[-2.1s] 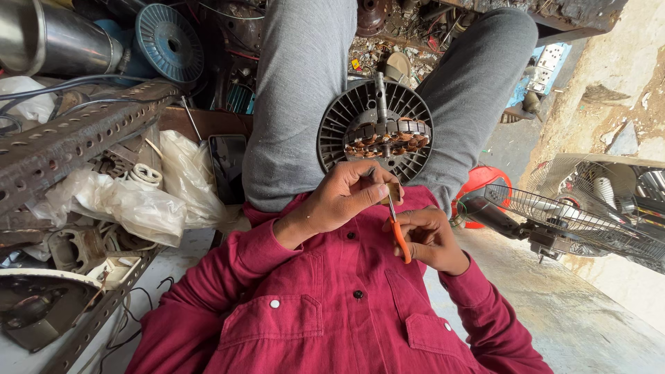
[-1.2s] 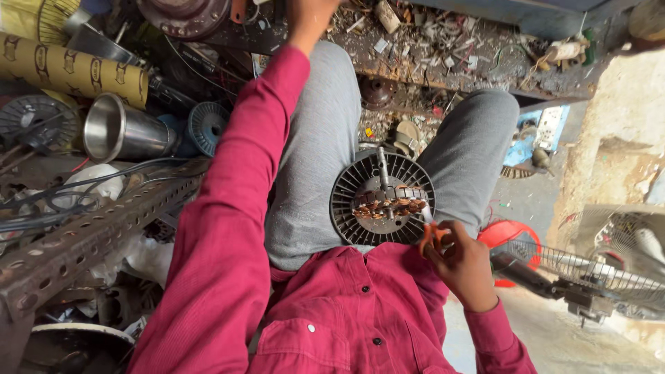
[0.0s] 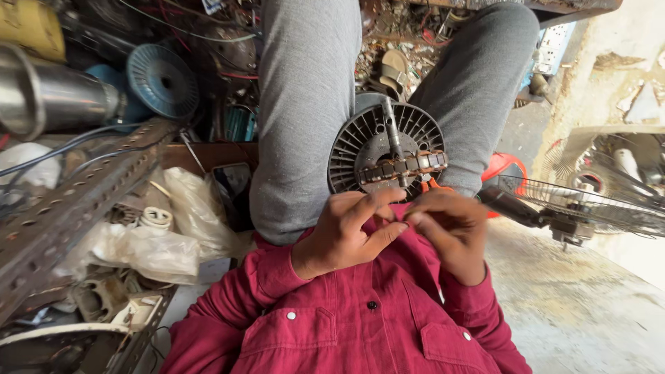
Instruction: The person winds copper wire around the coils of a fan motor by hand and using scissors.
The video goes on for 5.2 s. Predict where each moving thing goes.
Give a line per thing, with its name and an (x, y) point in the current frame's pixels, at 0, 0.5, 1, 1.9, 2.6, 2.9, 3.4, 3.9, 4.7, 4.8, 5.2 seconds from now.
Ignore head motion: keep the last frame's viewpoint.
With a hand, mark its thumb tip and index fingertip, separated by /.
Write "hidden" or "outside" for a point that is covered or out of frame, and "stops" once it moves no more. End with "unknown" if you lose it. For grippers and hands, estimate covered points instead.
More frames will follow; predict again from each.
orange-handled scissors: (430, 185) hidden hidden hidden hidden hidden hidden hidden (434, 200) (436, 200) (465, 240)
small tan insulation paper piece: (403, 218) (426, 175) (428, 170) (432, 174) (431, 172) (431, 174) (430, 173) (428, 195) (403, 225) (401, 222) (398, 219)
left hand: (401, 221)/(397, 192) (385, 192)/(380, 172) (387, 193)/(383, 172) (389, 193)/(383, 173) (390, 196)/(385, 174) (389, 196)/(385, 175) (388, 194)/(382, 175) (385, 201)/(378, 176) (391, 230)/(393, 222) (388, 227)/(390, 218) (387, 222)/(387, 215)
right hand: (414, 215)/(415, 212) (433, 175)/(441, 173) (433, 175)/(442, 170) (435, 179)/(447, 174) (433, 176)/(447, 180) (433, 177)/(447, 178) (432, 178)/(445, 179) (434, 194)/(446, 186) (427, 215)/(445, 198) (433, 213)/(448, 195) (455, 251)/(459, 224)

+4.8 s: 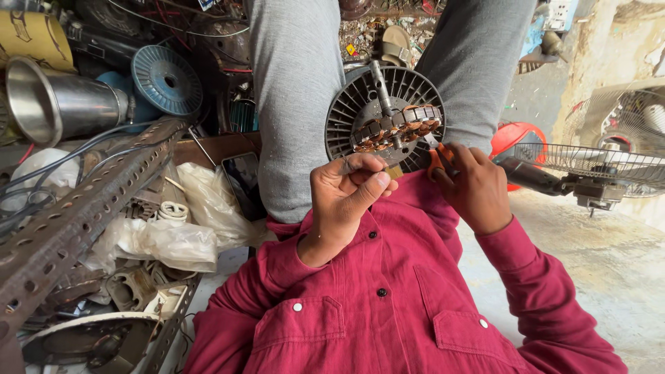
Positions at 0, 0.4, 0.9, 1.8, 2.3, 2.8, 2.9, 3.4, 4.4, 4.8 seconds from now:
orange-handled scissors: (436, 156) (468, 190) (410, 209) (352, 167) (444, 151) (428, 158) stops
small tan insulation paper piece: (394, 171) (389, 167) (397, 172) (293, 152) (327, 151) (403, 196) (404, 198) (403, 201) (410, 211) (411, 211)
left hand: (382, 178)/(382, 169) (379, 172)/(379, 165) (386, 175)/(386, 167) (290, 160)/(286, 153) (325, 158)/(319, 149) (389, 209)/(395, 203) (393, 213)/(400, 207) (399, 198)/(395, 193) (411, 210)/(405, 202) (413, 212)/(407, 205)
right hand: (435, 170)/(447, 149) (459, 203)/(461, 176) (405, 236)/(398, 205) (355, 198)/(344, 173) (442, 161)/(451, 154) (421, 197)/(415, 184) (412, 202)/(407, 192) (414, 202)/(408, 198) (419, 208)/(411, 205) (416, 207)/(410, 206)

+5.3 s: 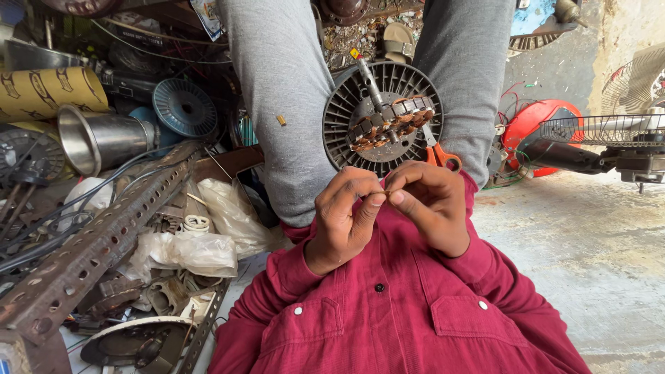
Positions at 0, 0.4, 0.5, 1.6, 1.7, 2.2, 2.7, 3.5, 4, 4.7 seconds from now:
small tan insulation paper piece: (387, 193) (380, 190) (378, 192) (378, 186) (379, 186) (374, 190) (369, 187) (366, 189) (365, 184) (375, 195)
left hand: (383, 192)/(379, 188) (377, 189)/(372, 185) (375, 187)/(371, 186) (375, 183)/(372, 180) (376, 184)/(373, 182) (364, 175)/(370, 185) (365, 178)/(366, 188) (364, 181)/(365, 186) (353, 178)/(363, 179) (374, 199)/(364, 192)
right hand: (394, 194)/(393, 193) (383, 193)/(385, 188) (380, 198)/(384, 190) (381, 186)/(384, 185) (382, 187)/(384, 185) (381, 185)/(385, 185) (374, 188)/(379, 189) (370, 196)/(373, 186) (365, 195)/(370, 184) (383, 194)/(385, 188)

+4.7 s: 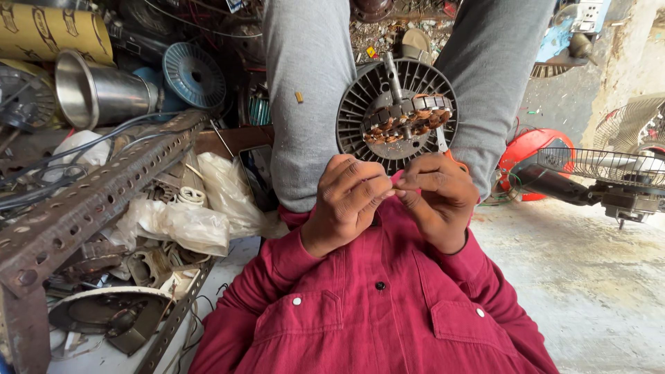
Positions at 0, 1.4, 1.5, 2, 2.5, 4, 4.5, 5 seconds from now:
small tan insulation paper piece: (395, 189) (406, 204) (407, 205) (409, 207) (408, 208) (400, 181) (402, 185) (403, 186)
left hand: (394, 192)/(384, 185) (402, 205)/(398, 199) (402, 206)/(398, 199) (406, 208)/(402, 201) (407, 208)/(401, 201) (398, 179)/(395, 174) (397, 178)/(399, 178) (399, 182)/(399, 179)
right hand: (401, 190)/(405, 183) (415, 206)/(412, 202) (414, 206)/(411, 202) (412, 207)/(413, 204) (410, 204)/(412, 206) (402, 181)/(407, 180) (400, 186)/(403, 188) (401, 186)/(407, 188)

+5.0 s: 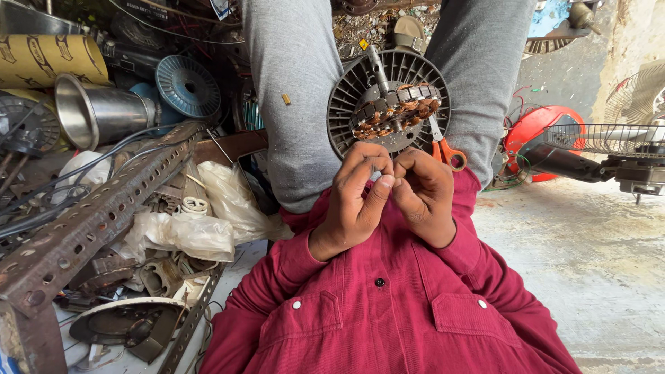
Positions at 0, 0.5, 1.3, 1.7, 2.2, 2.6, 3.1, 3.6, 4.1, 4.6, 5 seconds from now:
left hand: (389, 177)/(390, 173) (387, 170)/(386, 170) (387, 181)/(386, 177) (379, 174)/(386, 171) (376, 175)/(386, 172) (380, 179)/(378, 173) (388, 180)/(383, 178) (386, 182)/(384, 181) (383, 183)/(377, 185) (387, 184)/(384, 182) (388, 186)/(382, 187)
right hand: (394, 180)/(400, 182) (399, 180)/(401, 174) (389, 179)/(397, 176) (392, 179)/(398, 179) (390, 183)/(385, 170) (396, 182)/(399, 167) (399, 182)/(402, 182) (404, 182)/(407, 180) (402, 181)/(405, 178) (404, 183)/(406, 179) (402, 176)/(404, 171)

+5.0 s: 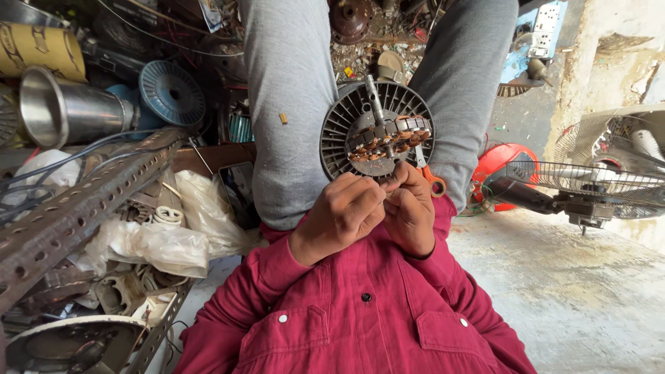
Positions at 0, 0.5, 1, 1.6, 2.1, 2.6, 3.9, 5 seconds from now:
small tan insulation paper piece: (386, 194) (379, 188) (371, 194) (394, 183) (387, 184) (391, 187) (390, 206) (377, 178)
left hand: (381, 199)/(375, 200) (375, 192)/(368, 193) (365, 192)/(360, 195) (372, 176)/(369, 166) (380, 182)/(380, 181) (382, 187)/(385, 177) (387, 207)/(381, 207) (368, 180)/(364, 177)
right hand: (390, 192)/(392, 187) (387, 190)/(388, 191) (379, 198)/(379, 197) (399, 181)/(402, 175) (388, 194)/(392, 177) (393, 196)/(400, 181) (396, 204)/(396, 204) (383, 191)/(392, 164)

